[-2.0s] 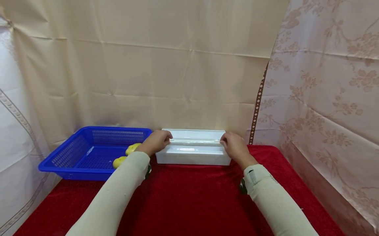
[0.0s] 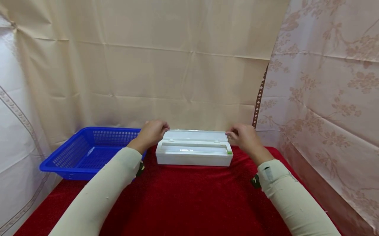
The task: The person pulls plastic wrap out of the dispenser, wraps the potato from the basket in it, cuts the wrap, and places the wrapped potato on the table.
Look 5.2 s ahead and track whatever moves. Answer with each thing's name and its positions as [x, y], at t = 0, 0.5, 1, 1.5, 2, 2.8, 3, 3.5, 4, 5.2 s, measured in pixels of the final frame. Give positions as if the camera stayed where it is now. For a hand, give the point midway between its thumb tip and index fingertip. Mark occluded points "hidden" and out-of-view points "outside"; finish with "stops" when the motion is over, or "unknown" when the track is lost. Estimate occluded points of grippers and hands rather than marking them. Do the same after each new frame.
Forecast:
clear plastic wrap: [196, 140] [196, 138] [196, 137] [196, 135] [197, 134] [197, 134] [198, 135] [198, 136] [198, 137] [198, 162]
left hand: [169, 130] [168, 126] [165, 122] [163, 120] [161, 119] [157, 120] [156, 123] [153, 124] [149, 127] [139, 169]
right hand: [229, 135] [231, 132] [234, 128] [237, 126] [238, 124] [242, 125] [243, 127] [246, 128] [251, 132] [257, 179]

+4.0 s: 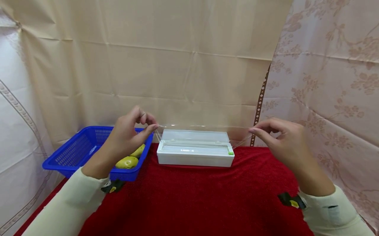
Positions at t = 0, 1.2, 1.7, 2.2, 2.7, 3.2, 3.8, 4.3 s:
clear plastic wrap: [200, 137] [200, 161] [198, 186] [197, 196] [196, 195] [196, 196] [196, 198] [196, 199]
left hand: [152, 127] [141, 168] [144, 208] [157, 227] [160, 230] stops
right hand: [253, 132] [259, 179] [253, 221] outside [237, 235] [235, 234] [234, 235] [230, 209]

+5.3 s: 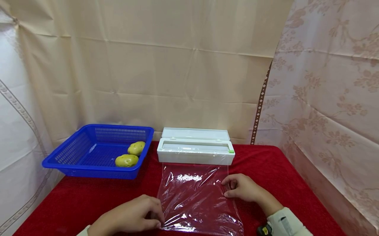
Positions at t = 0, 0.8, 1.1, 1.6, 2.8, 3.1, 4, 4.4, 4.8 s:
yellow potato: [127, 161] [127, 161] [127, 161] [127, 161] [127, 152] [129, 147] [153, 159] [174, 175] [191, 196]
left hand: [163, 224] [148, 164] [138, 146] [132, 149] [128, 148] [129, 143] [151, 154] [172, 171] [190, 190]

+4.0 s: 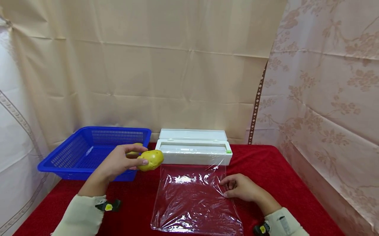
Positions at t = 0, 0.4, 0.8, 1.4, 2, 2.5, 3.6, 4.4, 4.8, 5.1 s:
clear plastic wrap: [195, 197] [195, 197] [195, 197] [195, 197] [195, 197] [195, 197] [195, 192] [194, 187] [194, 185] [194, 184]
yellow potato: [150, 160] [171, 176] [189, 197] [196, 203] [197, 204] [197, 203] [197, 203] [197, 203] [196, 200] [195, 197]
left hand: [148, 155] [170, 172] [188, 191] [196, 198] [194, 197] [174, 211] [158, 224] [162, 201] [163, 196] [165, 194]
right hand: [222, 190] [222, 190] [222, 190] [222, 190] [222, 189] [226, 193] [233, 231] [231, 206] [226, 200] [224, 197]

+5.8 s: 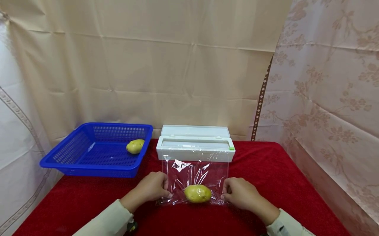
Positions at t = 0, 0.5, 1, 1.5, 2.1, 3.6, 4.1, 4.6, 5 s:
clear plastic wrap: [196, 180] [196, 181] [196, 180] [196, 180] [196, 180] [196, 177] [196, 175] [196, 173] [196, 172]
yellow potato: [197, 193] [197, 194] [197, 194] [196, 193] [196, 193] [198, 189] [197, 187] [197, 184] [196, 182]
left hand: [169, 194] [169, 195] [171, 195] [178, 195] [182, 190] [192, 189] [192, 187] [191, 182] [190, 179]
right hand: [225, 196] [225, 197] [226, 196] [219, 196] [215, 191] [206, 192] [205, 188] [204, 183] [204, 180]

